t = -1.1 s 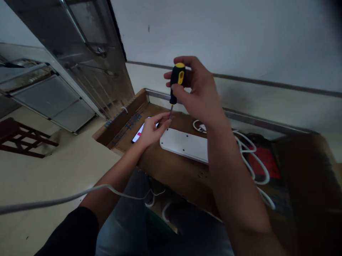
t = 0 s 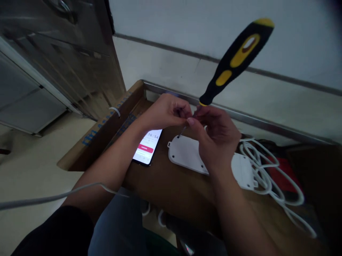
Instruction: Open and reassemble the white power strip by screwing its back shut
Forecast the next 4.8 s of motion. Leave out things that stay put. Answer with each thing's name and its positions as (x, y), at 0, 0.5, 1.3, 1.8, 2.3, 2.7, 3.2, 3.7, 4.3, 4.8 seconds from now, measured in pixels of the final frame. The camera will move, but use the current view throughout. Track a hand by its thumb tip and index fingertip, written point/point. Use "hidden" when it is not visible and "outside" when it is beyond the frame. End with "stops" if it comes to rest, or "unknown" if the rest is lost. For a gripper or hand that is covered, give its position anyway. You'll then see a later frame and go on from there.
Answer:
black and yellow screwdriver: (220, 80) (225, 78) (214, 80) (217, 80) (218, 85) (222, 86) (217, 86) (210, 87) (209, 99) (206, 101)
left hand: (197, 125)/(187, 124) (189, 133)/(189, 128) (191, 133)/(186, 132) (190, 132)/(185, 130) (190, 132)/(186, 131) (191, 132)/(184, 130) (190, 133)/(185, 130) (193, 135)/(185, 131) (184, 149)/(180, 145) (183, 152)/(177, 147)
right hand: (190, 121)/(197, 114) (194, 118)/(191, 114) (193, 120)/(188, 113) (192, 120)/(190, 114) (194, 122)/(190, 112) (196, 121)/(192, 112) (193, 123)/(188, 119) (192, 122)/(189, 118) (188, 134)/(188, 133) (187, 138)/(186, 137)

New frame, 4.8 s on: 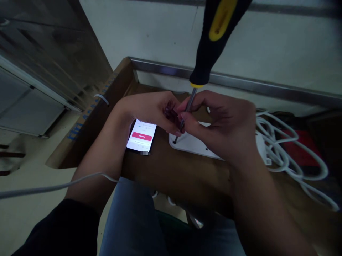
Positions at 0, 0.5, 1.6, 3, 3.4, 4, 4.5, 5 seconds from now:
black and yellow screwdriver: (204, 64) (197, 73) (217, 75) (225, 56) (214, 61) (201, 62) (211, 64) (216, 64)
right hand: (184, 118)/(182, 117) (179, 124)/(183, 129) (178, 115)/(217, 117) (183, 109)/(208, 105) (183, 119)/(191, 87) (178, 120)/(188, 74) (178, 118)/(192, 85) (181, 118)/(188, 78)

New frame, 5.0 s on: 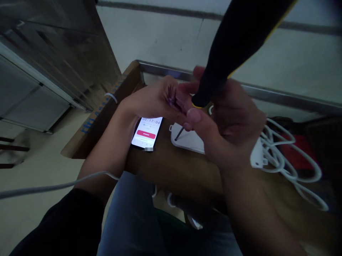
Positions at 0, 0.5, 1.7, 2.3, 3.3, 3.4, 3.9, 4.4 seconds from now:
black and yellow screwdriver: (218, 71) (223, 73) (224, 73) (230, 71) (229, 78) (221, 76) (222, 79) (223, 79)
left hand: (195, 129)/(194, 123) (203, 133)/(184, 118) (189, 138)/(193, 132) (187, 140)/(193, 131) unknown
right hand: (186, 116)/(194, 83) (196, 108)/(196, 85) (184, 117)/(194, 107) (198, 111)/(198, 93) (193, 113)/(200, 86) (191, 112)/(198, 90) (196, 104)/(195, 86) (195, 104)/(199, 85)

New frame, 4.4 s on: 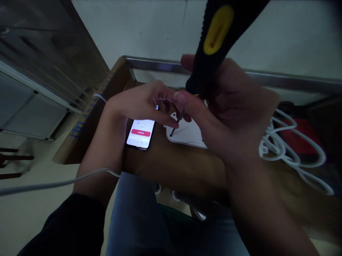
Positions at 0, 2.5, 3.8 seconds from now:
black and yellow screwdriver: (205, 64) hidden (304, 206)
white power strip (back shell): (194, 137) (211, 130) (220, 119)
left hand: (180, 126)/(176, 118) (179, 144)/(187, 118) (179, 122)/(197, 96)
right hand: (179, 96)/(181, 74) outside (255, 142)/(272, 106)

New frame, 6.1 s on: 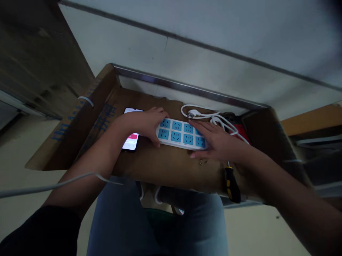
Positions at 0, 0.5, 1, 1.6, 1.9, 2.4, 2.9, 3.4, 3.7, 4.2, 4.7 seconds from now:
black and yellow screwdriver: (231, 178) (231, 178) (231, 178) (231, 178) (231, 178) (232, 177) (230, 229) (176, 199) (176, 211) (176, 171) (173, 169)
white power strip front cover with blue sockets: (184, 133) (187, 129) (186, 120) (186, 116) stops
left hand: (159, 147)/(167, 122) (164, 138)/(172, 116) (172, 122)/(173, 112) (171, 108)/(162, 116) (171, 107)/(162, 116) (170, 101)/(164, 111) (170, 101)/(166, 109) (169, 101)/(163, 109) (163, 102)/(162, 104) stops
right hand: (189, 157)/(187, 121) (197, 150)/(192, 118) (203, 137)/(191, 115) (200, 120)/(191, 120) (208, 113)/(205, 106) (220, 182)/(229, 178) (225, 237)/(232, 214) (181, 206)/(180, 180) (179, 218)/(180, 188) (179, 176)/(182, 156) (178, 178)/(179, 156)

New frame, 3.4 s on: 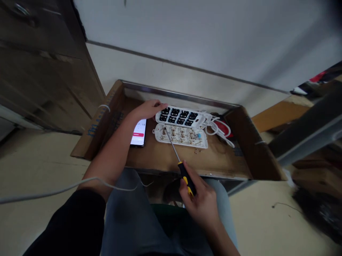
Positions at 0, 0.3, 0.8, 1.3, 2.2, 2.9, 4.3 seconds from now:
black and yellow screwdriver: (182, 167) (183, 173) (181, 149) (178, 148) (187, 151) (195, 155) (207, 163)
left hand: (168, 105)/(163, 112) (163, 106)/(162, 108) (162, 106)/(163, 109) (162, 105)/(162, 109) (163, 105)/(164, 107) (164, 105)/(164, 108) (165, 101)/(163, 102)
right hand: (185, 180)/(182, 162) (185, 187)/(183, 166) (182, 159)/(182, 144) (181, 160)/(180, 144) (190, 161)/(189, 147) (197, 164)/(196, 152) (206, 172)/(207, 160)

